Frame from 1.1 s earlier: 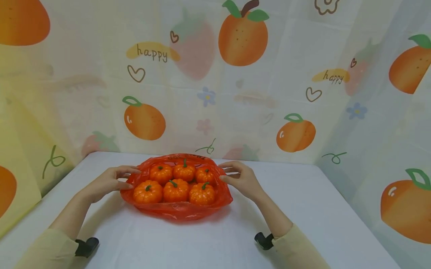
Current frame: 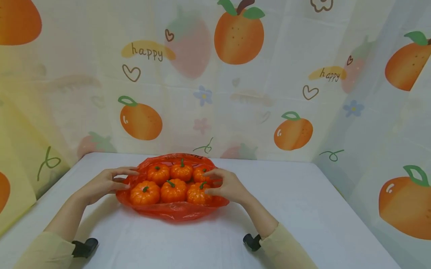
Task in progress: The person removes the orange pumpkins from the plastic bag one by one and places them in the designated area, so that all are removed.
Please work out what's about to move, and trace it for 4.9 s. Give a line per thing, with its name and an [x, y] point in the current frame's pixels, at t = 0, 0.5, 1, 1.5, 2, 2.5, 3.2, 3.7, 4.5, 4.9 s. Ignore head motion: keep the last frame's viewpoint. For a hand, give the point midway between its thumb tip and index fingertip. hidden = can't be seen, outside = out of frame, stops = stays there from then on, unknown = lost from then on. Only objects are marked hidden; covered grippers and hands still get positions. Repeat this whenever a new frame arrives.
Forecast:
small orange pumpkin: [199, 194] [199, 194] [199, 194] [200, 194] [200, 194] [199, 194] [200, 191] [206, 181] [225, 164] [236, 162]
right hand: [200, 183] [199, 186] [199, 189] [198, 193] [197, 193] [198, 192] [197, 188] [203, 180] [220, 163] [232, 161]

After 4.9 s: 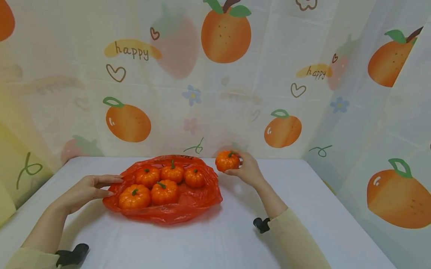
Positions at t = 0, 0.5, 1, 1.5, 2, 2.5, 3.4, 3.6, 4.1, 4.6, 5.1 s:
small orange pumpkin: [228, 161] [234, 161] [240, 165] [241, 169] [241, 171] stops
right hand: [224, 160] [230, 160] [237, 164] [238, 167] [237, 169] [238, 170] [241, 156] [239, 155] [229, 153] [210, 156] [189, 165]

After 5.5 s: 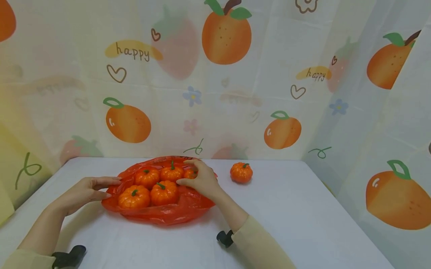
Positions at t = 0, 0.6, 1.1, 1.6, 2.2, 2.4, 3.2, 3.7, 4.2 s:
small orange pumpkin: [164, 194] [164, 194] [164, 194] [164, 193] [164, 193] [164, 193] [166, 189] [170, 183] [174, 178]
right hand: [177, 171] [164, 181] [162, 187] [164, 189] [164, 190] [164, 190] [166, 185] [170, 181] [175, 176]

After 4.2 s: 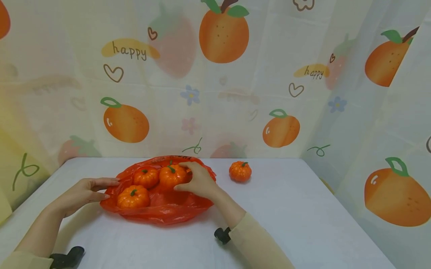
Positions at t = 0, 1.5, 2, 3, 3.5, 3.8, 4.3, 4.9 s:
small orange pumpkin: [173, 177] [211, 157] [226, 152] [251, 151] [260, 153] [263, 155] [263, 162] [264, 166]
right hand: [173, 175] [209, 157] [225, 152] [249, 151] [258, 152] [261, 155] [262, 161] [262, 165]

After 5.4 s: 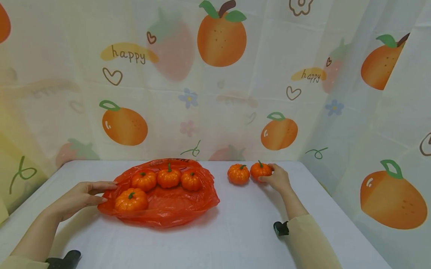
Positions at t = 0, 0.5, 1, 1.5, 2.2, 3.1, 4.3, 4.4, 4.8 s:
right hand: [260, 171] [260, 173] [259, 173] [260, 166] [256, 155] [223, 155] [161, 176] [156, 178] [142, 184]

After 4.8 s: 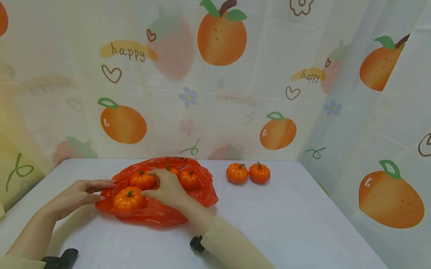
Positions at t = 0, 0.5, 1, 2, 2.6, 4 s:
small orange pumpkin: [129, 200] [129, 200] [129, 200] [127, 199] [131, 197] [167, 174]
right hand: [140, 183] [129, 185] [127, 190] [125, 196] [128, 193] [163, 170]

